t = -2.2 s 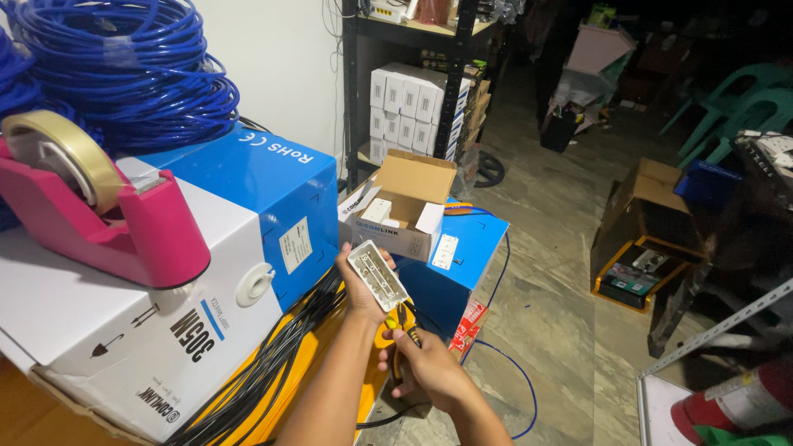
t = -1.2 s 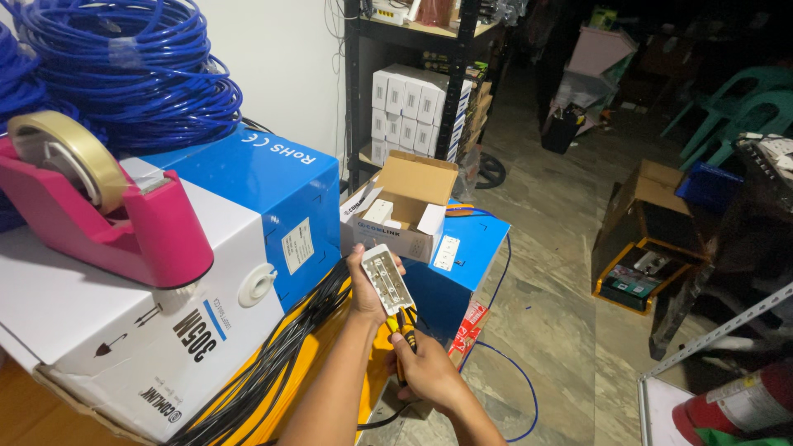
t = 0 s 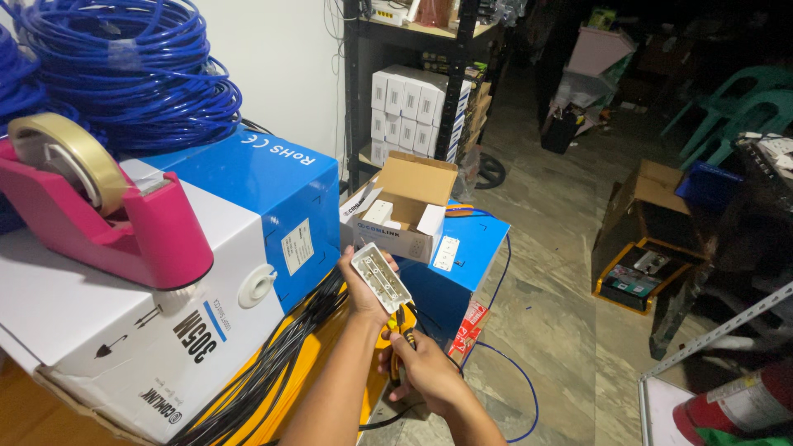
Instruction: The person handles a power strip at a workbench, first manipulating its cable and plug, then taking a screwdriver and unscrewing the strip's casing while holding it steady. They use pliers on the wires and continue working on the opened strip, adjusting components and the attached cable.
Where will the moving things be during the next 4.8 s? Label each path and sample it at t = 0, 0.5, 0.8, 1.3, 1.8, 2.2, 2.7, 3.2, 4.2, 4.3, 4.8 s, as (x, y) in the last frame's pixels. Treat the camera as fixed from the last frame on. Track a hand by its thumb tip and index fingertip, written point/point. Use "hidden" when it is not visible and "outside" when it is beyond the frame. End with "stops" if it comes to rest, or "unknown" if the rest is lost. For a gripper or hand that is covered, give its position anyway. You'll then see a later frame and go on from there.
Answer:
white power strip with black cable: (382, 278) (391, 275) (379, 275) (381, 275) (379, 274) (382, 271) (389, 272) (378, 265) (384, 260) (384, 258) (385, 251)
black and yellow pliers: (406, 341) (412, 335) (417, 323) (436, 304) (433, 305) (461, 301) (474, 255) (468, 249) (454, 236) stops
left hand: (344, 247)/(380, 256) (355, 248)/(390, 255) (340, 252)/(375, 253) (344, 253)/(379, 252) (344, 251)/(377, 250) (347, 243)/(383, 245) (355, 241)/(396, 248) (343, 236)/(384, 240) (354, 230)/(390, 235) (355, 229)/(389, 234) (355, 225)/(389, 228)
right hand: (392, 333)/(383, 340) (393, 328)/(395, 340) (404, 319)/(399, 335) (411, 304)/(414, 298) (408, 307)/(415, 301) (448, 304)/(455, 298) (467, 262)/(491, 253) (455, 241)/(465, 240) (447, 206)/(443, 198) (448, 209)/(441, 194) (446, 201)/(446, 191)

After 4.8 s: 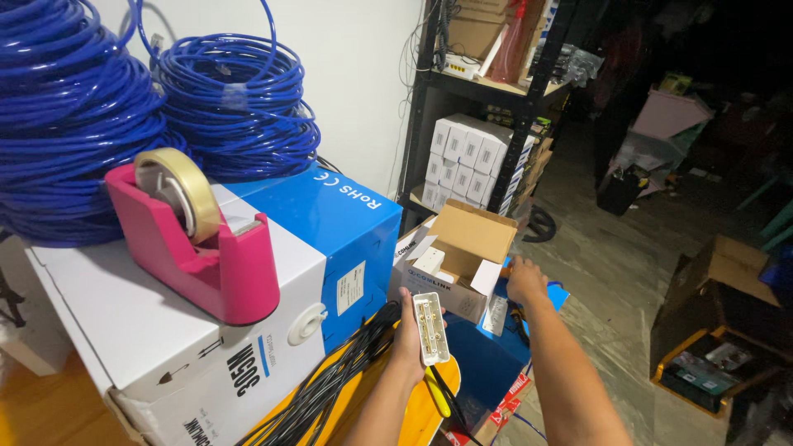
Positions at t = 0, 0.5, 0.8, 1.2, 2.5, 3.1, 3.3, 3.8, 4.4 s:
white power strip with black cable: (431, 328) (411, 309) (405, 312) (403, 319) (403, 326) (405, 318) (405, 315) (406, 318) (393, 326)
orange-handled screwdriver: hidden (585, 286) (530, 352) (500, 370) (449, 328) (477, 332) (482, 348) (481, 341) (469, 348)
left hand: (401, 292)/(438, 299) (380, 283)/(413, 286) (377, 285)/(407, 288) (374, 291)/(408, 296) (372, 296)/(398, 303) (372, 292)/(405, 293) (371, 292)/(400, 290) (370, 295)/(399, 294) (358, 305)/(391, 305)
right hand: (507, 273)/(507, 260) (594, 289)/(618, 282) (553, 358)/(574, 351) (521, 374)/(542, 363) (449, 299)/(470, 298) (492, 307)/(507, 309) (498, 346)/(504, 321) (498, 334)/(507, 314) (477, 341)/(492, 320)

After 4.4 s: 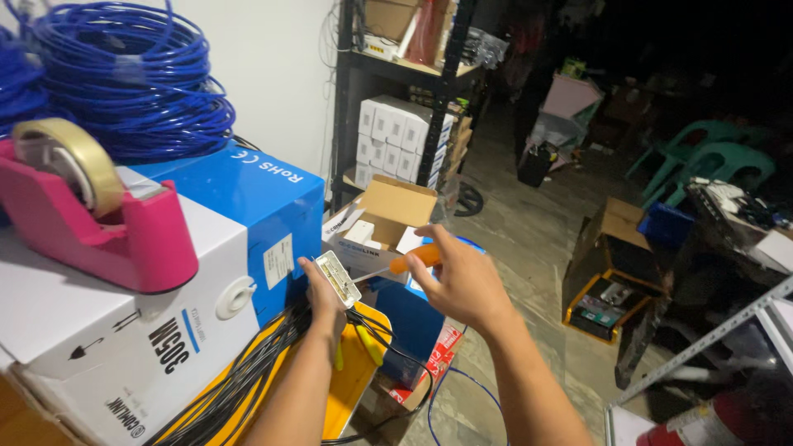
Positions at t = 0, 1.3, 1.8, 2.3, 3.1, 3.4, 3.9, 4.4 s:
right hand: (409, 258)/(422, 241) (408, 253)/(416, 230) (405, 258)/(415, 235) (397, 259)/(407, 227) (407, 250)/(413, 227) (398, 248)/(414, 229) (401, 264)/(401, 236) (414, 249)/(424, 218)

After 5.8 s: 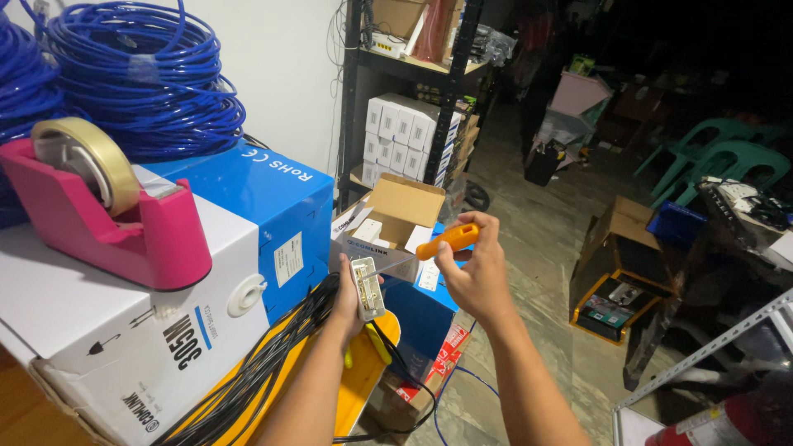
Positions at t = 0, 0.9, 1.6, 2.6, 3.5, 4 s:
white power strip with black cable: (367, 289) (367, 284) (373, 293) (386, 288) stops
orange-handled screwdriver: (429, 249) (422, 287) (436, 271) (470, 251) (472, 242) (467, 248)
left hand: (340, 258)/(374, 267) (339, 253)/(372, 267) (347, 263)/(380, 265) (360, 256)/(392, 262) stops
right hand: (442, 244)/(464, 218) (431, 274)/(448, 279) (444, 245)/(466, 261) (477, 249)/(465, 212) (476, 233)/(478, 199) (465, 229)/(484, 210)

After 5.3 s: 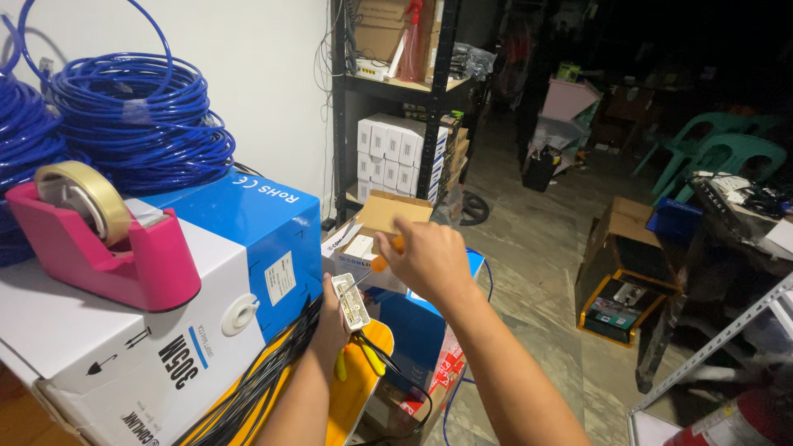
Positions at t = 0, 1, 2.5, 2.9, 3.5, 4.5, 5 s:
orange-handled screwdriver: (380, 263) (389, 265) (399, 267) (397, 269) (408, 270) (417, 267) (417, 265)
right hand: (376, 242)/(398, 234) (392, 252)/(413, 245) (407, 254)/(424, 245) (405, 259)/(426, 249) (414, 261)/(438, 249) (427, 255)/(438, 244) (428, 251)/(439, 240)

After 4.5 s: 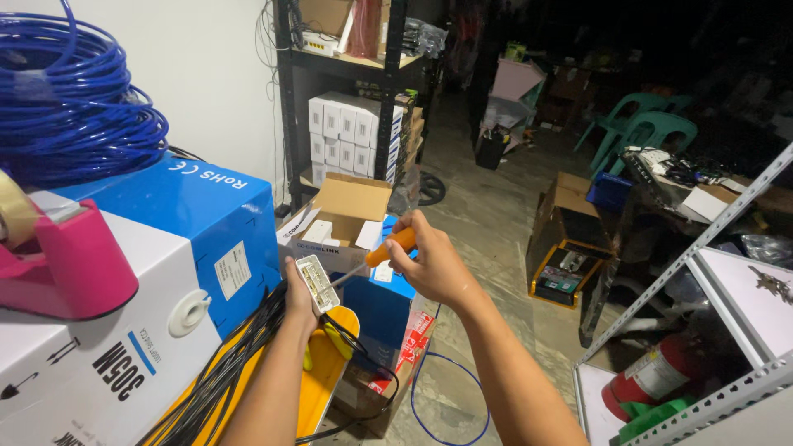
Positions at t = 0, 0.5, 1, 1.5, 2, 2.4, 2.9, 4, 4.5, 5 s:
white power strip with black cable: (317, 284) (319, 281) (315, 273) (321, 269) (319, 276) (317, 272) (310, 256) (347, 229) (348, 236) (337, 242)
orange-handled screwdriver: (377, 256) (377, 254) (370, 251) (362, 257) (343, 274) (353, 263) (364, 238) (409, 214) (411, 224) (400, 216)
left hand: (287, 257)/(320, 261) (289, 256)/(321, 257) (282, 248)/(315, 247) (290, 246)/(325, 251) (290, 248)/(320, 247) (284, 248)/(317, 245) (280, 227)/(309, 235) (326, 189)/(334, 216) (325, 201)/(349, 214) (311, 205)/(343, 218)
right hand: (386, 244)/(397, 232) (387, 239)/(398, 227) (376, 229)/(403, 238) (366, 251)/(385, 237) (350, 285)/(351, 264) (350, 257)/(360, 238) (361, 229)/(377, 203) (412, 200)/(428, 182) (425, 218)/(446, 207) (406, 204)/(417, 189)

